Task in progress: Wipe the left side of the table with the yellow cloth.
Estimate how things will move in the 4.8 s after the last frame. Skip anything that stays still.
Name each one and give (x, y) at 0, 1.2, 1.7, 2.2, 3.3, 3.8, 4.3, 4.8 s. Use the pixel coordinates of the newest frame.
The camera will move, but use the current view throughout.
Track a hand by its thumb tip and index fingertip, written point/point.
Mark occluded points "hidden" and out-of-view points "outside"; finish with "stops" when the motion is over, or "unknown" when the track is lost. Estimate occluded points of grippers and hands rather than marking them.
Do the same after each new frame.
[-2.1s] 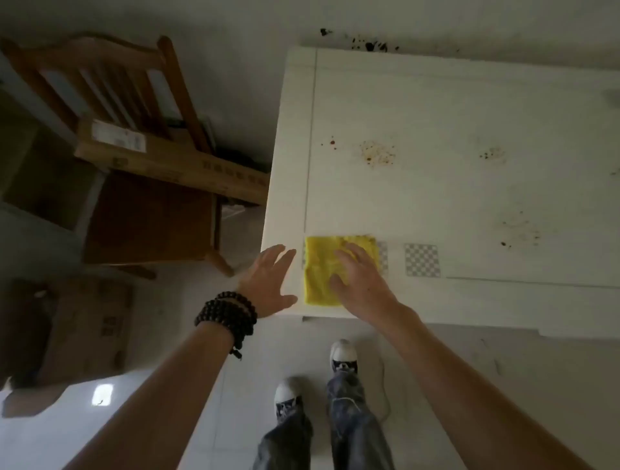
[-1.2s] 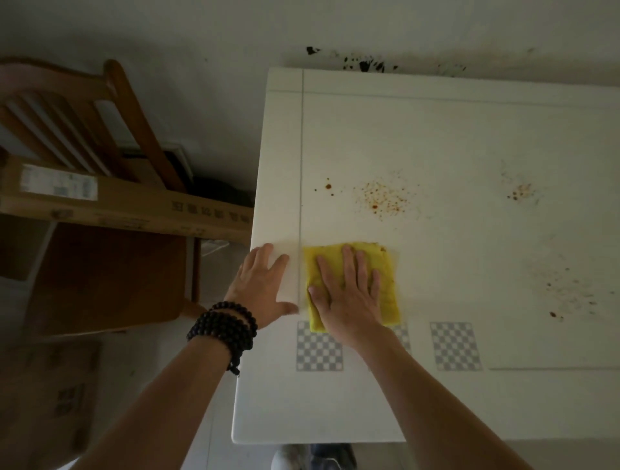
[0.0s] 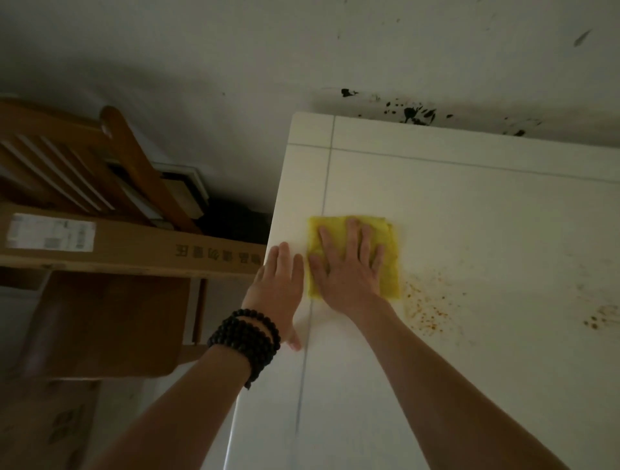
yellow cloth: (355, 257) (410, 446) (442, 285) (433, 288) (440, 303) (482, 396) (500, 260) (494, 258)
left hand: (301, 342)/(296, 250) (341, 409)/(358, 318) (378, 333)/(380, 249) (381, 333)/(365, 240) (379, 328)/(367, 251) (426, 352)/(430, 282) (430, 311)/(436, 240) (427, 308)/(434, 239)
right hand: (315, 255)/(325, 225) (363, 421)/(391, 387) (403, 275)/(413, 248) (394, 285)/(399, 254) (400, 301)/(407, 269) (437, 378)/(451, 341) (463, 250)/(470, 225) (458, 249)/(463, 223)

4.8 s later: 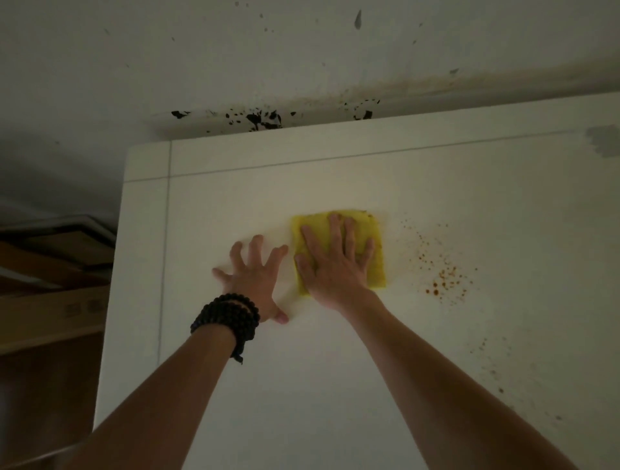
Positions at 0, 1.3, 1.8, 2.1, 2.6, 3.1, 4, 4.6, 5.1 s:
yellow cloth: (338, 252) outside (480, 430) (477, 446) outside outside (540, 399) (485, 382) (483, 454)
left hand: (285, 318)/(282, 246) outside/(409, 393) outside/(416, 387) outside/(408, 388) outside outside outside/(478, 397) outside/(406, 375) outside/(404, 399)
right hand: (299, 253)/(307, 223) outside/(445, 448) (434, 424)/(450, 380) (430, 437)/(443, 390) outside outside (498, 407)/(494, 359) (443, 389)/(446, 344) (433, 469)/(436, 412)

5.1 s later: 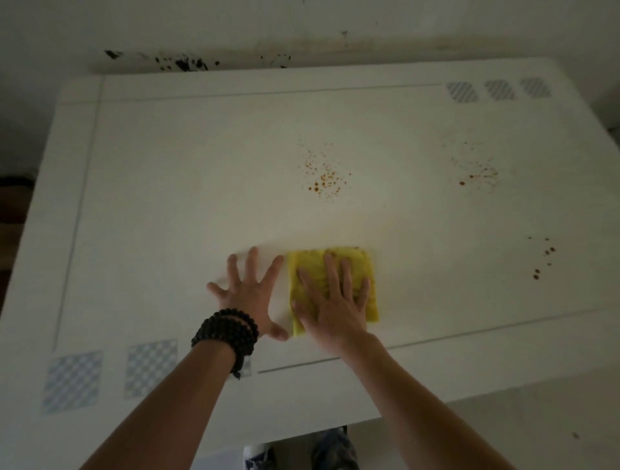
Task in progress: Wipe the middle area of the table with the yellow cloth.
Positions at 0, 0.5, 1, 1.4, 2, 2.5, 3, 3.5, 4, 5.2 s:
yellow cloth: (333, 289) (325, 315) (324, 268) (317, 168) (311, 151) (314, 144) (306, 135) (335, 196) (371, 232) (351, 124)
left hand: (287, 337)/(278, 256) (284, 334)/(271, 256) (272, 277)/(267, 222) (287, 218)/(278, 161) (286, 219)/(265, 157) (281, 219)/(266, 157) (280, 218)/(264, 158) (293, 231)/(282, 186) (317, 256)/(308, 198) (324, 200)/(312, 147)
right hand: (294, 300)/(302, 264) (290, 329)/(295, 293) (286, 278)/(297, 244) (285, 178)/(290, 154) (283, 163)/(286, 140) (285, 158)/(287, 135) (278, 147)/(280, 125) (305, 210)/(307, 183) (337, 244)/(341, 213) (325, 135)/(326, 114)

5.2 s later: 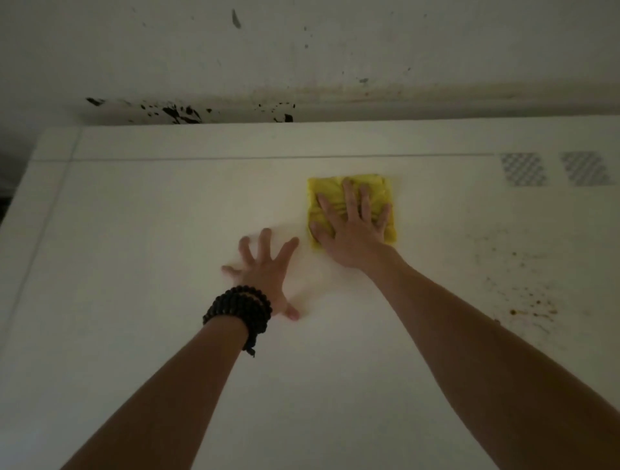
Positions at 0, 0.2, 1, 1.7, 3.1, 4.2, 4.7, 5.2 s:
yellow cloth: (352, 211) (355, 254) outside outside outside (510, 313) (470, 279) (478, 220)
left hand: (297, 317)/(295, 240) (297, 312)/(296, 253) outside outside outside/(517, 414) (456, 390)/(423, 290) (426, 357)/(403, 266) (436, 295)/(426, 222)
right hand: (313, 225)/(321, 193) (316, 271)/(323, 235) outside outside outside/(555, 439) (461, 322)/(469, 280) (424, 288)/(434, 251) (435, 224)/(448, 195)

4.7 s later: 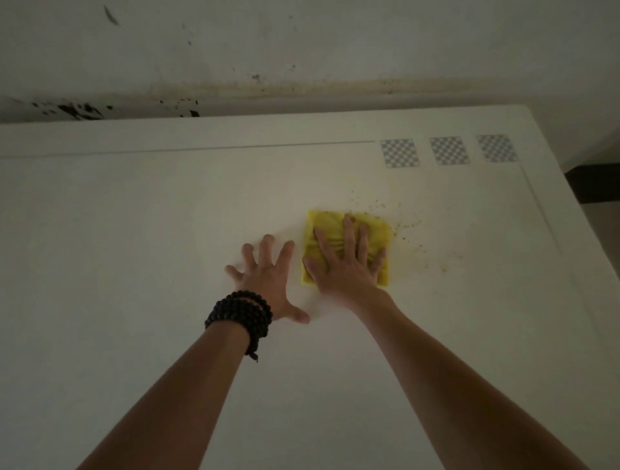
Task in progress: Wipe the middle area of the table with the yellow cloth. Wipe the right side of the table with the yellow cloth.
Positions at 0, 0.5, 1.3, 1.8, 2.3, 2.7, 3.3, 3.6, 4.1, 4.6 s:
yellow cloth: (347, 249) (359, 199) (395, 229) (414, 240) (441, 259) (462, 265) (460, 204) (465, 217) (516, 262) (562, 337)
left hand: (308, 322)/(290, 243) (320, 266)/(313, 203) (346, 296)/(337, 225) (357, 325)/(358, 239) (377, 342)/(380, 252) (406, 300)/(413, 221) (422, 273)/(417, 199) (422, 272)/(410, 200) (486, 317)/(467, 240) (508, 374)/(490, 296)
right hand: (307, 261)/(318, 227) (321, 205)/(334, 178) (358, 237)/(371, 208) (376, 248)/(387, 217) (402, 263)/(414, 232) (423, 269)/(437, 238) (423, 206)/(435, 181) (428, 225)/(438, 197) (483, 270)/(486, 237) (530, 359)/(523, 315)

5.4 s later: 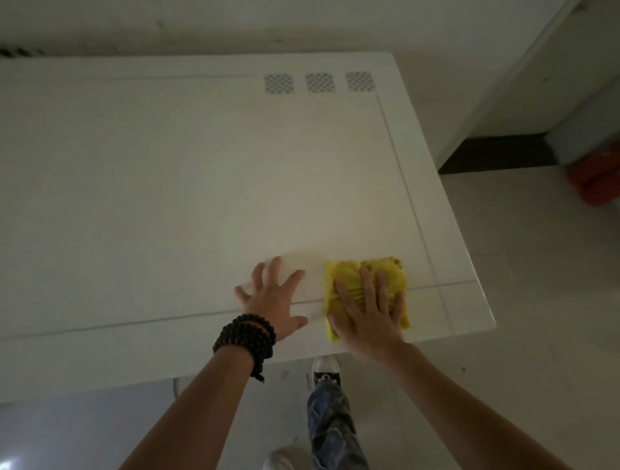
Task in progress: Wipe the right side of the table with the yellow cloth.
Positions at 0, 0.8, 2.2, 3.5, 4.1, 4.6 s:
yellow cloth: (366, 298) (307, 180) (259, 120) (173, 190) (159, 98) (141, 110)
left hand: (308, 319)/(300, 269) (273, 213)/(258, 168) (203, 146)/(183, 99) (130, 197)/(119, 158) (112, 166)/(99, 124) (97, 164)/(79, 121)
right hand: (330, 314)/(340, 277) (277, 194)/(280, 169) (234, 135)/(236, 116) (139, 208)/(148, 179) (128, 112)/(140, 93) (108, 125)/(119, 105)

